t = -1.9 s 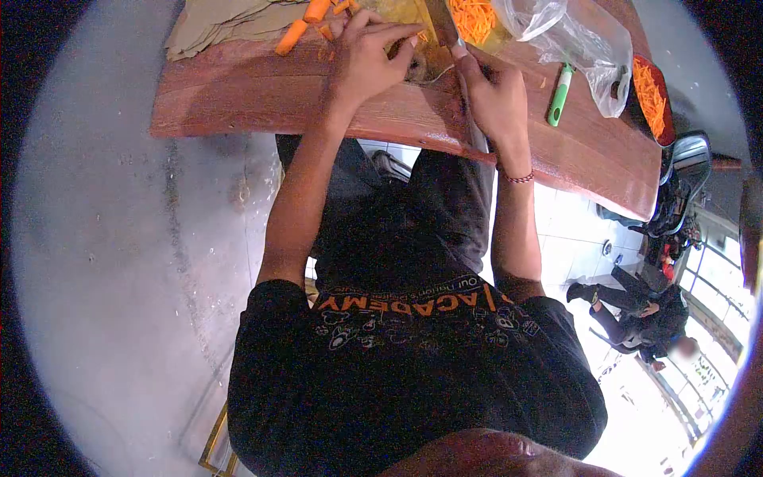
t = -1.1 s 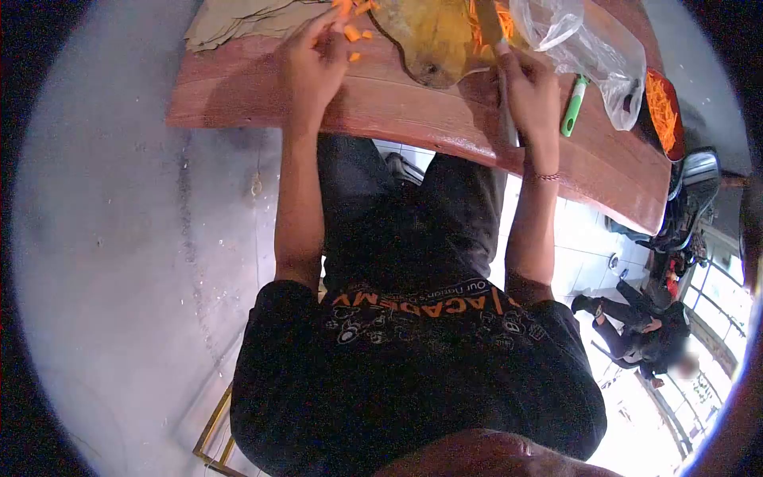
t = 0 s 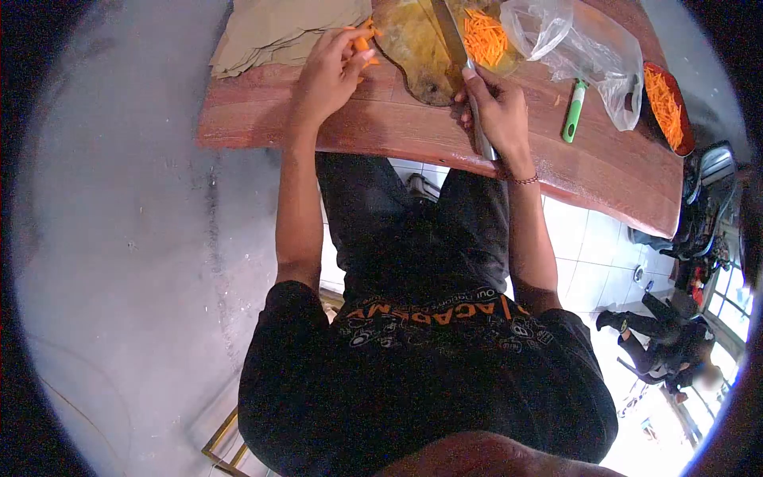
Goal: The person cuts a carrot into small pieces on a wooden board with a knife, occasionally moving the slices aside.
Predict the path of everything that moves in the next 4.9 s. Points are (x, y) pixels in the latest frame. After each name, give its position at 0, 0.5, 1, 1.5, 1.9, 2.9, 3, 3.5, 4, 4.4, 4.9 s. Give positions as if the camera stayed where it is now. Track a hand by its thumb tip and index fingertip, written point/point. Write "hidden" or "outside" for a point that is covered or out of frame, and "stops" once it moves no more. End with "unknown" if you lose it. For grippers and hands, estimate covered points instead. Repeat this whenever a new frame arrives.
steel kitchen knife: (466, 67) (465, 67) (465, 65) (474, 64) (475, 66) (450, 69) (450, 69) (441, 66) (442, 58) (438, 62) (435, 49)
short carrot chunk: (360, 44) (381, 46) (402, 48) (420, 51) stops
left hand: (369, 52)/(364, 33) (366, 67)/(356, 49) (360, 68)/(353, 58) (430, 63)/(431, 49) (423, 60)/(415, 31) (425, 61)/(415, 48) (424, 60)/(416, 49) stops
right hand: (464, 71)/(458, 77) (466, 71)/(458, 81) (466, 72)/(458, 76) (473, 73)/(464, 80) (474, 74)/(465, 85) (452, 75)/(454, 85) (451, 79)/(453, 91) (441, 72)/(450, 78) (437, 66)/(443, 76) (437, 69)/(447, 70) (436, 53)/(441, 57)

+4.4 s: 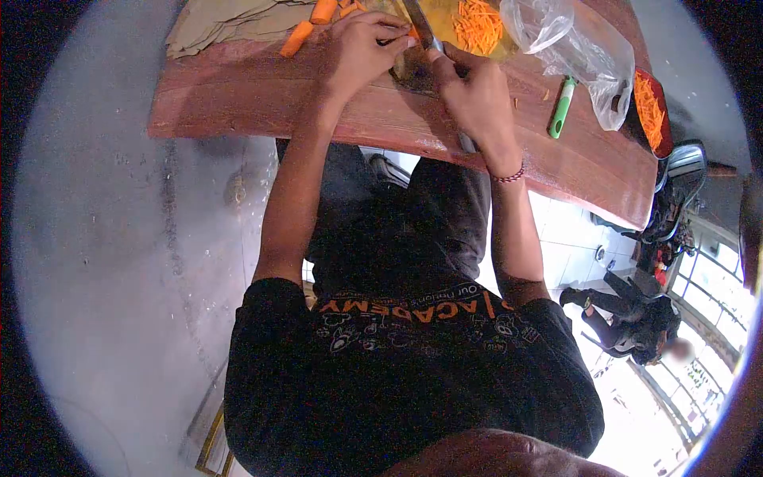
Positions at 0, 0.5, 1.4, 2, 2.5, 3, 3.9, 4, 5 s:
steel kitchen knife: (434, 47) (430, 32) (429, 46) (438, 45) (430, 49) (440, 29) (431, 48) (431, 47) (423, 47)
right hand: (434, 54)/(442, 55) (432, 37)/(434, 41) (430, 53)/(435, 58) (440, 50)/(443, 56) (433, 54)/(438, 57) (440, 31)/(444, 43) (432, 53)/(435, 57) (431, 54)/(434, 57) (426, 52)/(434, 58)

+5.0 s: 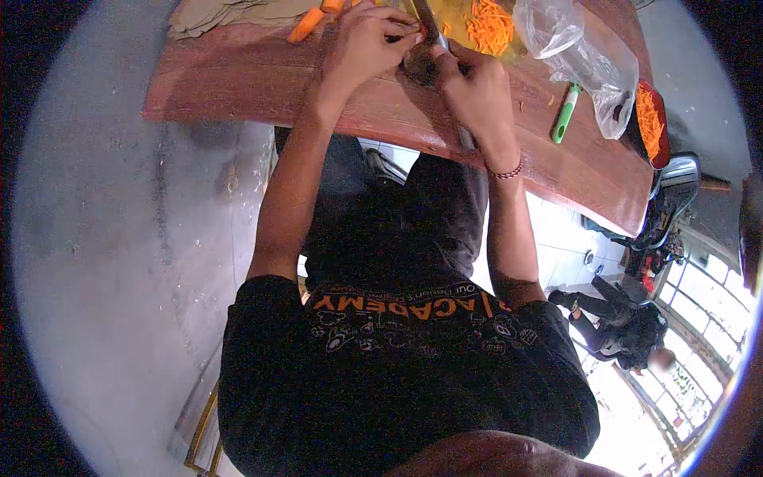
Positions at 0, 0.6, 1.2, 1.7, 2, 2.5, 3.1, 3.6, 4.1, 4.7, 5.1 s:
steel kitchen knife: (438, 43) (448, 44) (442, 46) (437, 44) (441, 36) (459, 39) (481, 43) (479, 40) (482, 37) (482, 47) (486, 45)
short carrot chunk: (421, 30) (423, 31) (420, 29) (420, 30) (427, 34) (435, 36) (477, 23) hidden hidden hidden hidden
left hand: (415, 39)/(409, 34) (421, 38)/(411, 27) (418, 37)/(412, 28) (418, 37)/(409, 28) (419, 39)/(413, 29) (410, 30)/(410, 16) (432, 39)/(444, 13) (473, 45)/(480, 31) (483, 51)/(480, 41) (479, 10)/(486, 6) (464, 19)/(472, 5)
right hand: (440, 49)/(447, 56) (451, 48)/(450, 52) (442, 52)/(447, 56) (440, 49)/(444, 57) (446, 43)/(443, 57) (463, 48)/(459, 51) (482, 63)/(489, 61) (482, 76)/(490, 55) (481, 78)/(490, 66) (480, 82)/(490, 59) (485, 77)/(497, 57)

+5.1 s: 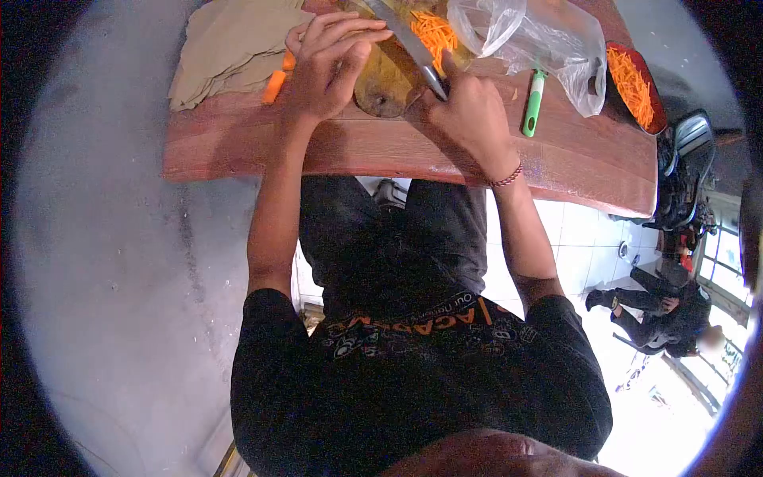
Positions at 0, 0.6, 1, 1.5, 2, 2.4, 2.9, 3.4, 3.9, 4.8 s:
steel kitchen knife: (422, 62) (424, 48) (422, 36) (424, 39) (419, 59) (401, 76) (385, 81) (390, 82) (392, 85) (383, 89)
short carrot chunk: hidden hidden hidden hidden (324, 38) (365, 62) stops
left hand: (373, 50)/(386, 32) (295, 62)/(290, 43) (305, 63)/(307, 38) (301, 46)/(303, 35) (315, 42)/(312, 39) (350, 54)/(344, 57) (359, 72)/(349, 63) (367, 71)/(358, 55) (363, 74)/(359, 61) (358, 74)/(357, 64)
right hand: (428, 93)/(438, 69) (425, 78)/(446, 71) (422, 64)/(438, 35) (423, 61)/(433, 36) (415, 75)/(423, 66) (398, 88)/(402, 104) (379, 93)/(381, 98) (386, 90)/(388, 99) (389, 93)/(389, 104) (379, 97)/(387, 101)

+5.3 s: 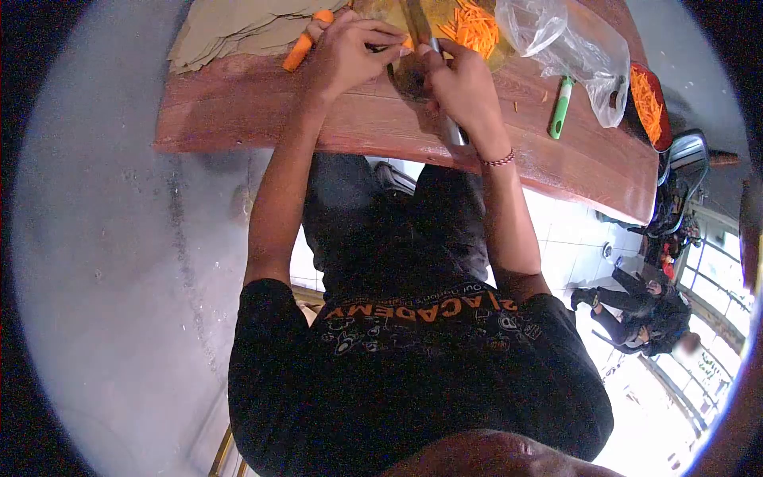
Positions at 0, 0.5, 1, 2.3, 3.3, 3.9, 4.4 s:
steel kitchen knife: (429, 47) (441, 63) (440, 66) (435, 44) (434, 60) (437, 55) (425, 41)
right hand: (424, 49)/(429, 57) (439, 69)/(436, 79) (438, 70)/(435, 79) (433, 45)/(431, 56) (432, 63)/(434, 70) (435, 57)/(434, 71) (423, 45)/(427, 53)

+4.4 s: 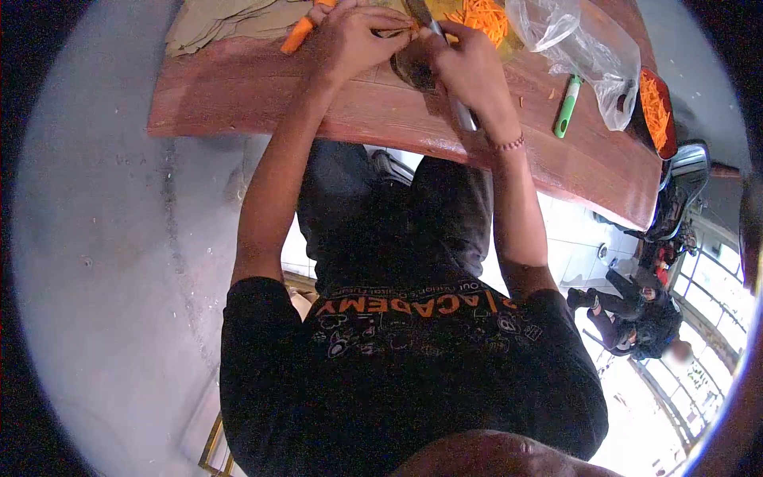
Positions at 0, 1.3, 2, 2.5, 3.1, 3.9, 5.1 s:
steel kitchen knife: (432, 29) (436, 25) (435, 45) (433, 37) (441, 38) (431, 42) (479, 28)
left hand: (403, 36)/(401, 24) (407, 40)/(403, 27) (407, 40)/(400, 27) (404, 37)/(402, 26) (402, 38)/(399, 26) (408, 47)/(403, 34) (341, 43)/(335, 29)
right hand: (429, 33)/(433, 42) (433, 22)/(438, 29) (433, 49)/(437, 61) (432, 39)/(434, 55) (440, 40)/(437, 49) (427, 44)/(433, 54) (476, 30)/(475, 33)

